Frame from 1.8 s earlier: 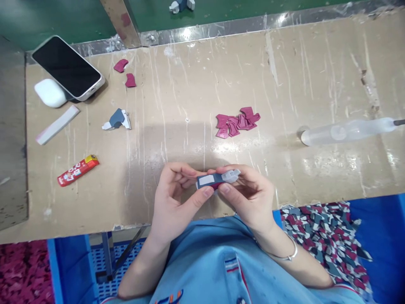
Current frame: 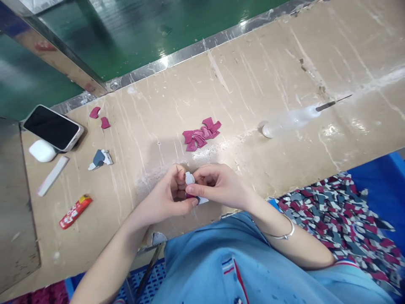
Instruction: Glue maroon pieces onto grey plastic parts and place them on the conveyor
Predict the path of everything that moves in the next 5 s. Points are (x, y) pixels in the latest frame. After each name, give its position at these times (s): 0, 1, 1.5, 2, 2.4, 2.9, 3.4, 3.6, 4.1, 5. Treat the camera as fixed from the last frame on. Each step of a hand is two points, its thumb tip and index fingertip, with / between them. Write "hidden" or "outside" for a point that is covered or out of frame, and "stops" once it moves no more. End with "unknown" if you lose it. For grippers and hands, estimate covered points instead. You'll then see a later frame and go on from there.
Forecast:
grey plastic part with maroon panel: (193, 189) (326, 139) (332, 144) stops
grey plastic part: hidden hidden hidden (111, 178) (176, 190) stops
clear glue bottle with needle tip: (291, 121) (291, 121) (291, 121) (281, 123) (220, 160) (225, 181) (222, 195) (232, 192) (228, 194) (271, 127)
right hand: (175, 194)/(197, 195) (354, 129)/(345, 125) (348, 131)/(271, 147) (288, 102)/(272, 118) (221, 159)/(211, 162) (208, 193)/(208, 174) (203, 210)/(203, 186) (213, 206)/(212, 181) (210, 210)/(207, 177) (264, 125)/(257, 126)

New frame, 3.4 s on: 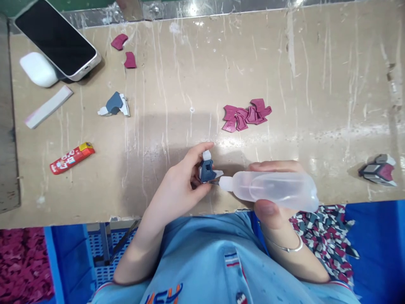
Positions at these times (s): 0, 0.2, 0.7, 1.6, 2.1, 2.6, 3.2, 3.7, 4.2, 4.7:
clear glue bottle with needle tip: (272, 188) (288, 187) (288, 189) (338, 129) (343, 127) stops
flat maroon piece: hidden hidden hidden hidden hidden (237, 155) (235, 164) (213, 165) (207, 168) (198, 168)
left hand: (206, 184)/(214, 146) (211, 181)/(214, 145) (210, 181)/(216, 147) (211, 180)/(216, 152) (212, 180)/(215, 153) (213, 179)/(213, 148) (213, 179)/(214, 148) (209, 180)/(215, 147) (211, 182)/(215, 149) (210, 175)/(199, 142)
right hand: (253, 199)/(247, 171) (267, 198)/(261, 168) (267, 201)/(262, 162) (333, 123)/(325, 122) (263, 111)/(241, 106) (227, 160)/(232, 152) (225, 162)/(227, 162) (219, 177)/(203, 175) (210, 176)/(199, 183) (213, 177)/(217, 174)

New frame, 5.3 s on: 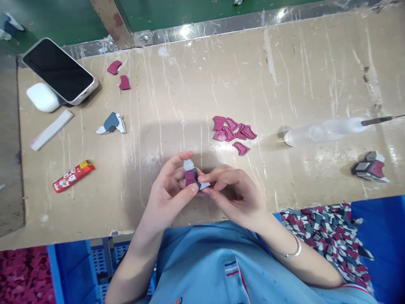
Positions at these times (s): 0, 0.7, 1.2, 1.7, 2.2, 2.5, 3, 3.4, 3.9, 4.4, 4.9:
grey plastic part: (193, 177) (198, 170) (209, 174) (208, 173) (205, 178) (211, 185) (210, 191) (208, 184) (225, 177) (241, 173) (329, 166)
flat maroon piece: (190, 178) (196, 172) (204, 181) (204, 180) (202, 183) (208, 192) (206, 193) (206, 188) (249, 182) (291, 176) (333, 170)
left hand: (205, 182)/(193, 155) (201, 180)/(199, 163) (204, 182)/(200, 165) (205, 179)/(200, 167) (210, 185)/(194, 179) (218, 198)/(196, 186) (228, 201)/(195, 190) (224, 189)/(184, 191) (218, 182)/(204, 194) (230, 176)/(219, 195) (236, 39)/(234, 12)
right hand: (206, 187)/(211, 196) (206, 186)/(217, 181) (202, 183)/(210, 174) (204, 177)/(223, 170) (211, 180)/(226, 169) (215, 181)/(230, 169) (208, 187)/(218, 173) (229, 172)/(209, 162) (230, 190)/(213, 171) (252, 186)/(236, 162) (353, 163)/outside

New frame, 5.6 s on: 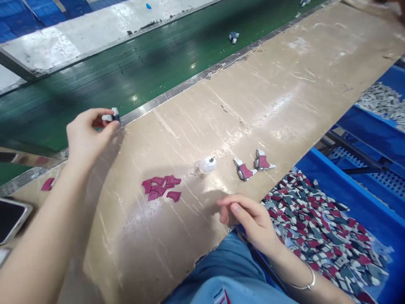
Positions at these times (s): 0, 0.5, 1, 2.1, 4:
grey plastic part: (112, 117) (83, 296) (127, 271) (135, 265) (135, 264)
clear glue bottle with needle tip: (207, 165) (207, 168) (181, 233) (200, 237) (194, 237)
left hand: (116, 124)/(113, 117) (117, 258)/(119, 225) (159, 257)/(146, 219) (160, 260)/(148, 221) (160, 258)/(147, 224)
right hand: (232, 199)/(216, 202) (207, 164)/(193, 187) (174, 251)/(174, 220) (176, 251)/(174, 222) (193, 239)/(195, 210)

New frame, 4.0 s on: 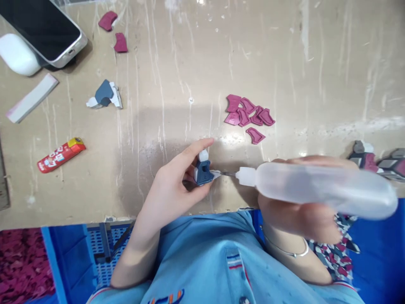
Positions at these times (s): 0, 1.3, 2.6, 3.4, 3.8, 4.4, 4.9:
grey plastic part: (204, 170) (202, 168) (200, 166) (200, 169) (215, 161) (216, 167) (223, 182)
clear glue bottle with needle tip: (323, 187) (352, 122) stops
flat maroon piece: (255, 135) (211, 167) (196, 168) (196, 172) (208, 167) (211, 175) (217, 187)
left hand: (208, 181)/(213, 141) (205, 179)/(206, 139) (212, 177)/(204, 138) (214, 176)/(208, 139) (207, 171)/(212, 154) (216, 174)/(208, 163) (237, 196)/(197, 185)
right hand: (310, 188)/(285, 160) (225, 178)/(200, 171) (216, 181)/(202, 174) (209, 184)/(224, 180) (211, 178)/(228, 148) (208, 172)/(215, 169) (224, 178)/(201, 169)

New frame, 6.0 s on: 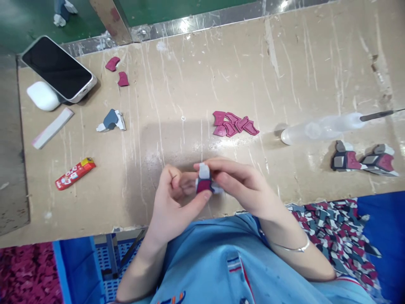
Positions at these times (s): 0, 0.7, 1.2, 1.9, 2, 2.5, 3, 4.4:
grey plastic part: (204, 181) (204, 173) (224, 182) (265, 169) (286, 165) (337, 162) (355, 166) (371, 204)
grey plastic part: hidden outside outside outside outside outside outside (191, 180)
clear glue bottle with needle tip: (321, 128) (321, 128) (321, 128) (321, 128) (321, 128) (321, 128) (321, 128) (255, 182)
flat maroon piece: (204, 186) hidden hidden (240, 170) (256, 168) (304, 162) hidden hidden
left hand: (213, 186)/(174, 188) (203, 180)/(175, 188) unknown
right hand: (207, 184)/(191, 172) (195, 175)/(188, 171) (202, 181)/(188, 171) (248, 184)/(238, 170) (270, 184)/(251, 171) (304, 175)/(304, 167) (308, 163)/(315, 151) (245, 191)/(235, 165)

